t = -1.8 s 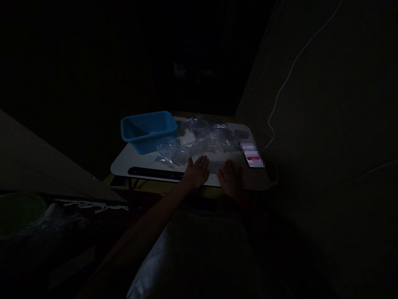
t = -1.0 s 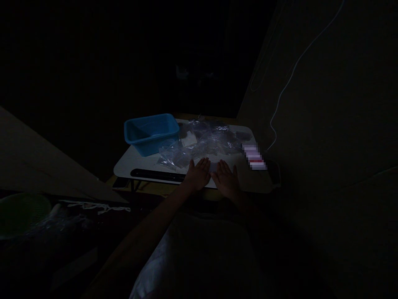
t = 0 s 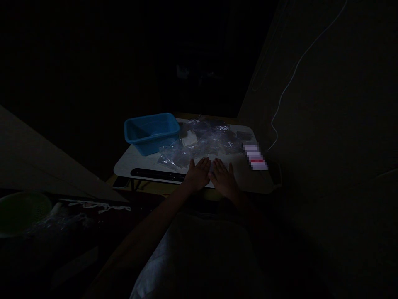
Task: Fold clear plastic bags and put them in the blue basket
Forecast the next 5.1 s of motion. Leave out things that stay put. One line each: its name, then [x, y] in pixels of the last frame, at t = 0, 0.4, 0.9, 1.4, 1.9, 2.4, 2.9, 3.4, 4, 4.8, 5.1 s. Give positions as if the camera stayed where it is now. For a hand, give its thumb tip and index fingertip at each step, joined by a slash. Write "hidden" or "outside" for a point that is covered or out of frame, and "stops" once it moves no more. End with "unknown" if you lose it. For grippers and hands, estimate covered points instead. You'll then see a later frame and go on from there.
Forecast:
folded clear plastic bag: [212, 169] [215, 169] [216, 169] [216, 168] [214, 168] [205, 157] [174, 121] [146, 120] [152, 135] stops
left hand: [210, 173]/[211, 162] [210, 172]/[212, 162] [211, 172]/[212, 162] [210, 172]/[212, 162] [207, 163]/[207, 158] [198, 153]/[198, 156] [168, 123]/[169, 124] [139, 122]/[141, 121] [137, 131]/[137, 124] [136, 130]/[139, 126] [143, 118]/[144, 112]
right hand: [210, 173]/[212, 163] [218, 173]/[222, 164] [220, 167]/[218, 158] [221, 166]/[221, 167] [219, 164]/[222, 165] [213, 154]/[216, 157] [185, 123]/[188, 126] [159, 124]/[160, 125] [159, 142]/[157, 137] unknown

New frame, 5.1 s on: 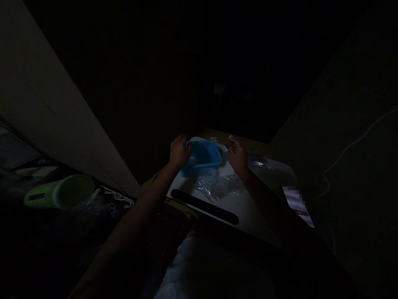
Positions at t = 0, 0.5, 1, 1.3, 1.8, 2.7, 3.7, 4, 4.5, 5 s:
left hand: [190, 143]/[192, 138] [243, 193]/[248, 189] [243, 192]/[243, 183] stops
right hand: [230, 146]/[225, 140] [257, 194]/[250, 188] [250, 196]/[245, 188] [250, 198]/[244, 193] [251, 199]/[246, 192] [250, 199]/[244, 193] [250, 199]/[245, 194] [249, 199]/[243, 191] [251, 200]/[244, 197] [250, 200]/[243, 195]

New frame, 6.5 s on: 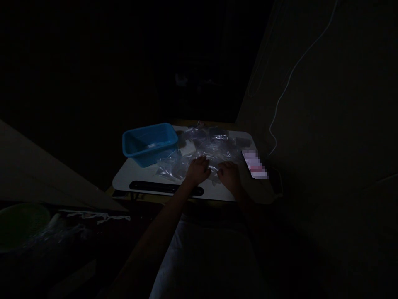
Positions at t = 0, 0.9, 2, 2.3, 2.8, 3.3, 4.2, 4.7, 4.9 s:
clear plastic bag: [214, 164] [215, 166] [215, 167] [216, 169] [224, 167] [225, 170] [226, 175] stops
left hand: [209, 170]/[209, 161] [211, 172]/[210, 162] [211, 172]/[215, 169] [212, 173]/[214, 166] [211, 170]/[211, 163] [217, 179]/[218, 171] [223, 188]/[231, 185] [219, 181]/[216, 172] [220, 179]/[218, 180]
right hand: [220, 170]/[217, 168] [219, 169]/[218, 171] [216, 170]/[215, 168] [220, 166]/[217, 168] [241, 167]/[237, 165] [238, 173]/[235, 166] [237, 187]/[235, 184] unknown

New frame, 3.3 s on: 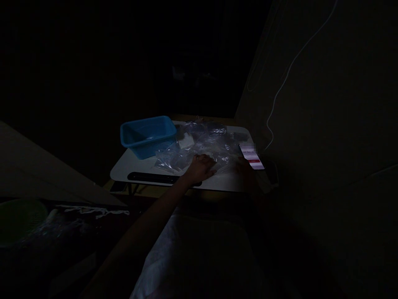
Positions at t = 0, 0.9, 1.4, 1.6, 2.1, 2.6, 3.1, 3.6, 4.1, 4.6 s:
clear plastic bag: [223, 163] [224, 168] [224, 170] [225, 170] [225, 172] [225, 173] [222, 175] [221, 175] [218, 174] [212, 173]
left hand: [215, 172]/[216, 164] [220, 180]/[228, 177] [217, 174]/[214, 165] [217, 171]/[216, 173] [218, 177]/[219, 170] [217, 183]/[212, 170] [218, 172]/[217, 168] [216, 173]/[213, 161] [213, 166]/[214, 158] [201, 166]/[202, 161]
right hand: [236, 165]/[233, 160] [235, 179]/[233, 176] unknown

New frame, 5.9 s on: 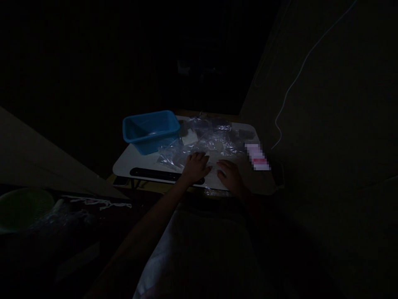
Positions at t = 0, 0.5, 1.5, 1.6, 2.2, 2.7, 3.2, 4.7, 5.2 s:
left hand: [211, 168]/[209, 158] [207, 162]/[208, 157] [208, 166]/[211, 158] [208, 166]/[210, 157] [208, 168]/[210, 161] [204, 172]/[208, 169] [204, 177]/[206, 175] [206, 180]/[206, 175] [206, 180]/[206, 175]

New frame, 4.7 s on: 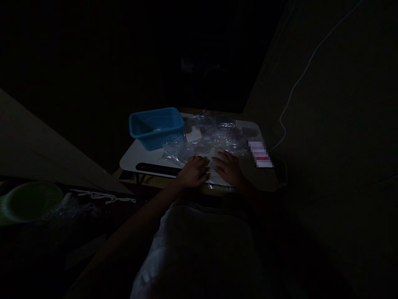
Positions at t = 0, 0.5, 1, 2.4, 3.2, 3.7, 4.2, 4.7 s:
clear plastic bag: [213, 169] [213, 169] [214, 168] [226, 167] [226, 168] [230, 167] stops
left hand: [209, 176]/[209, 171] [209, 176]/[209, 171] [207, 176]/[212, 170] [213, 163]/[217, 156] [216, 164]/[219, 156] [229, 162]/[232, 158] [231, 167]/[231, 163] [231, 167]/[230, 162]

